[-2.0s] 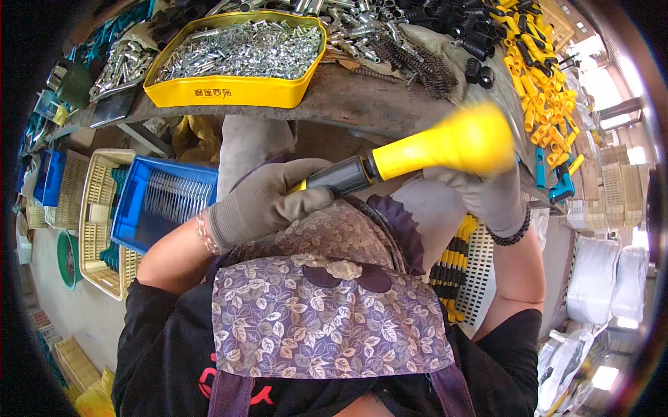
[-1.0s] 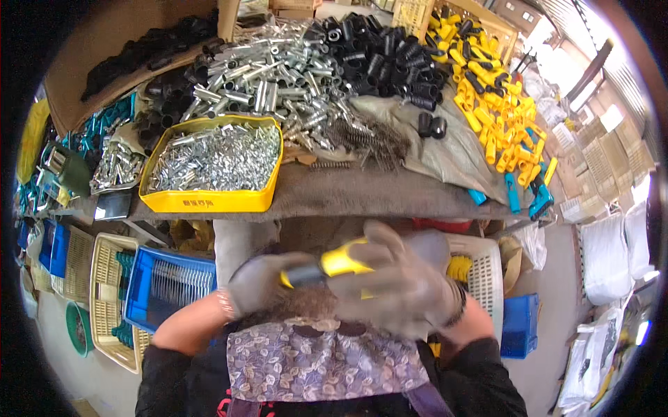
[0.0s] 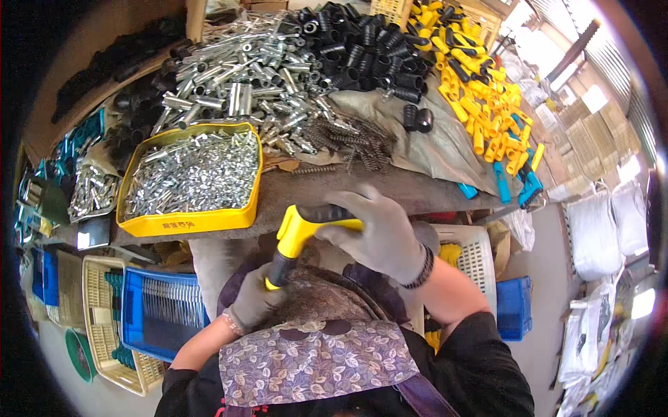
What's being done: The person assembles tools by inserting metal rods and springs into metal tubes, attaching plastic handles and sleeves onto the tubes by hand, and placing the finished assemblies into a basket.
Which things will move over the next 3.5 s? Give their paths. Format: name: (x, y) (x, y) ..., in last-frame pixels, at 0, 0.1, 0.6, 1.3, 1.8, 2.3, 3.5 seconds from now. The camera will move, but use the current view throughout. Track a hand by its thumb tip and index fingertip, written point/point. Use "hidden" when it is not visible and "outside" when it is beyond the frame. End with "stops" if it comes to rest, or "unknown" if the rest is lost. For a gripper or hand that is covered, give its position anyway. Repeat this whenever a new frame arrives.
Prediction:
yellow and black pistol-grip tool: (292, 240) (278, 259) (174, 323) (168, 293) (198, 282) (218, 294) (218, 289)
black ribbed sleeve: (425, 120) (425, 120) (436, 123) (393, 173) (324, 251) (340, 244) (306, 276)
metal nozzle tube: hidden hidden hidden hidden (292, 256) (308, 264) (332, 275)
left hand: (291, 294)/(292, 278) (281, 301)/(280, 287) (232, 331)/(234, 315) (224, 282)/(231, 257) (212, 264)/(253, 248) (248, 280)/(276, 260) (257, 284)/(272, 268)
right hand: (327, 246)/(325, 207) (341, 204)/(334, 182) (427, 112)/(434, 112) (313, 105)/(300, 107) (290, 271)/(289, 249) (345, 234)/(345, 218) (328, 275)/(331, 235)

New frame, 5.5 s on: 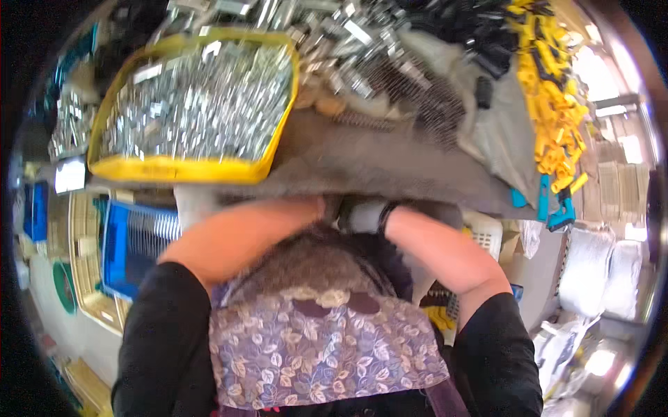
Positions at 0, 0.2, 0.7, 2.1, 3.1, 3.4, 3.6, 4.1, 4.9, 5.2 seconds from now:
slotted metal tube: hidden hidden hidden hidden hidden hidden hidden outside (298, 250) (287, 200)
left hand: (354, 211)/(377, 186) (345, 206)/(366, 183) (340, 198)/(356, 174) (342, 229)/(341, 202) (300, 223)/(302, 199) (303, 241)/(308, 216) (287, 174)/(297, 145) outside (315, 276)/(311, 201) (293, 189)/(299, 178)
right hand: (329, 214)/(326, 202) (319, 225)/(316, 215) (317, 216)/(320, 208) (395, 315)/(396, 312) (425, 266)/(437, 258) (391, 119)/(388, 92) (307, 7)/(323, 5) (315, 7)/outside (307, 263)/(292, 245) (261, 66)/(270, 77)

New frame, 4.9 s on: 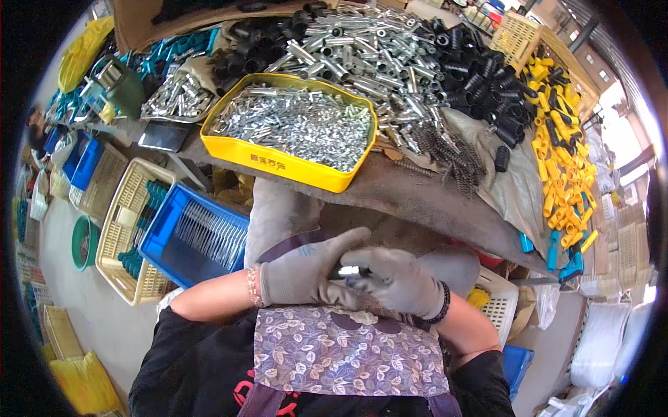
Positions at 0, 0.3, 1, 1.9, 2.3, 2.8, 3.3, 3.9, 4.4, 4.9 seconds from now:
slotted metal tube: (350, 271) (339, 240) (279, 244) hidden hidden (244, 225) (306, 261) (338, 280) (345, 273) (339, 266)
narrow metal tube: hidden (324, 269) (246, 267) hidden hidden hidden (280, 269) (305, 282) hidden hidden
small metal spring: hidden hidden (354, 156) hidden hidden (252, 211) hidden hidden hidden hidden
thin metal rod: hidden hidden hidden hidden (244, 247) (265, 245) (382, 253) (378, 269) (367, 268) (359, 262)
left hand: (357, 296)/(367, 236) (348, 231)/(352, 224) (257, 252)/(260, 247) (238, 252)/(236, 249) (251, 253)/(249, 251) (249, 263)/(248, 259) (290, 274)/(297, 249) (315, 293)/(323, 271) (329, 284)/(330, 268) (322, 274)/(323, 264)
right hand: (354, 283)/(347, 265) (353, 124)/(356, 134) (353, 170)/(346, 148) (361, 244)/(362, 229) (368, 248)/(366, 240) (282, 244)/(278, 222) (393, 254)/(397, 252) (367, 271)/(371, 268) (377, 265)/(373, 260) (423, 249)/(426, 232)

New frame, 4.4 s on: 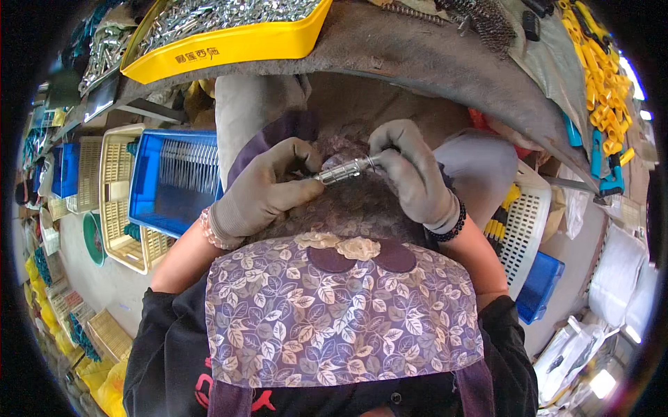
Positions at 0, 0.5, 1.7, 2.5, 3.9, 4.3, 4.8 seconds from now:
slotted metal tube: (339, 173) (334, 164) (290, 166) hidden hidden hidden hidden
thin metal rod: (371, 162) (360, 154) (325, 138) hidden hidden hidden hidden
yellow plastic tube housing: hidden hidden (414, 130) (312, 169) (284, 156) (289, 170) (297, 170)
left hand: (320, 192)/(318, 169) (312, 180)/(312, 166) (278, 160)/(277, 166) (285, 144)/(288, 135) (284, 165)/(299, 158) (293, 181)/(310, 163) (300, 186)/(312, 168)
right hand: (384, 155)/(378, 149) (446, 128)/(446, 105) (448, 125)/(440, 108) (336, 158)/(332, 148) (309, 142)/(299, 136) (309, 170)/(303, 158) (308, 177)/(303, 160)

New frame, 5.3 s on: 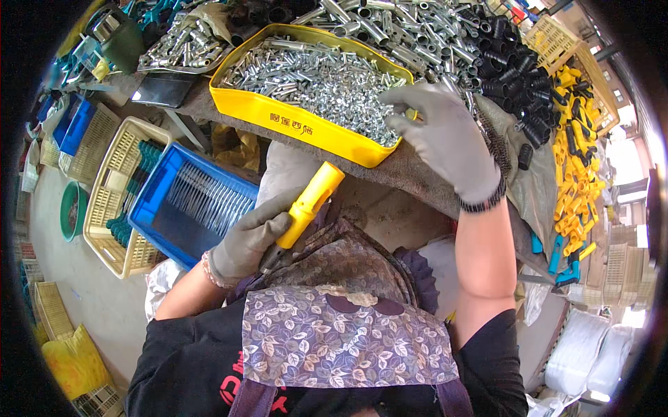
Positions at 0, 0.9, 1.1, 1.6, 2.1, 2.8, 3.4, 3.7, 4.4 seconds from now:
slotted metal tube: (271, 259) (296, 225) (303, 233) (272, 242) (275, 236) (286, 259) (280, 280) (285, 248) (287, 260)
yellow plastic tube housing: (310, 204) (316, 150) (326, 155) (286, 173) (286, 158) (310, 177) (323, 199) (300, 168) (282, 199)
small metal pin: hidden (345, 140) (324, 160) hidden hidden hidden hidden hidden hidden
small metal catch: hidden hidden hidden hidden (363, 104) (308, 176) (319, 202) (304, 169) hidden
left hand: (292, 215)/(310, 195) (302, 165)/(315, 141) (319, 180)/(326, 144) (271, 169)/(298, 170) (263, 147)/(306, 155) (274, 158)/(337, 156) (301, 192)/(362, 209) (258, 161)/(326, 180) (263, 194)/(299, 198)
right hand: (391, 115)/(389, 90) (349, 150)/(351, 134) (323, 171)/(341, 149) (346, 122)/(346, 110) (372, 110)/(365, 101) (323, 193)/(339, 147) (325, 234)/(312, 167) (315, 187)/(322, 169) (267, 22)/(279, 18)

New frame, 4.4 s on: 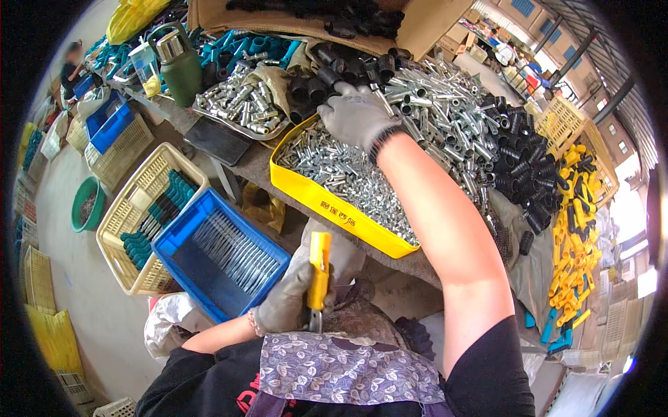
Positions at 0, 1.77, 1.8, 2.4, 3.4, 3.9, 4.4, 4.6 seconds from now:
yellow plastic tube housing: (318, 270) (418, 285) (422, 291) (401, 300) (371, 322) (363, 338) (361, 315) (363, 321)
smooth black sleeve: hidden (418, 288) (421, 292) (399, 300) (391, 323) (387, 342) (388, 313) (391, 321)
long dark coil spring: hidden (461, 283) (458, 288) (420, 296) (421, 326) hidden hidden hidden
yellow and black pistol handle: hidden hidden hidden (580, 202) (478, 337) (445, 358) (461, 332) (466, 319)
left hand: (304, 264)/(331, 271) (418, 301)/(414, 284) (418, 307)/(417, 287) (393, 306)/(408, 301) (389, 346)/(388, 317) (382, 361)/(381, 342) (379, 334)/(387, 307) (383, 341)/(389, 315)
right hand: (324, 105)/(333, 101) (460, 289)/(459, 269) (455, 301)/(453, 280) (566, 202)/(573, 193) (469, 348)/(470, 323) (437, 366)/(439, 349) (457, 333)/(478, 304) (455, 336)/(488, 303)

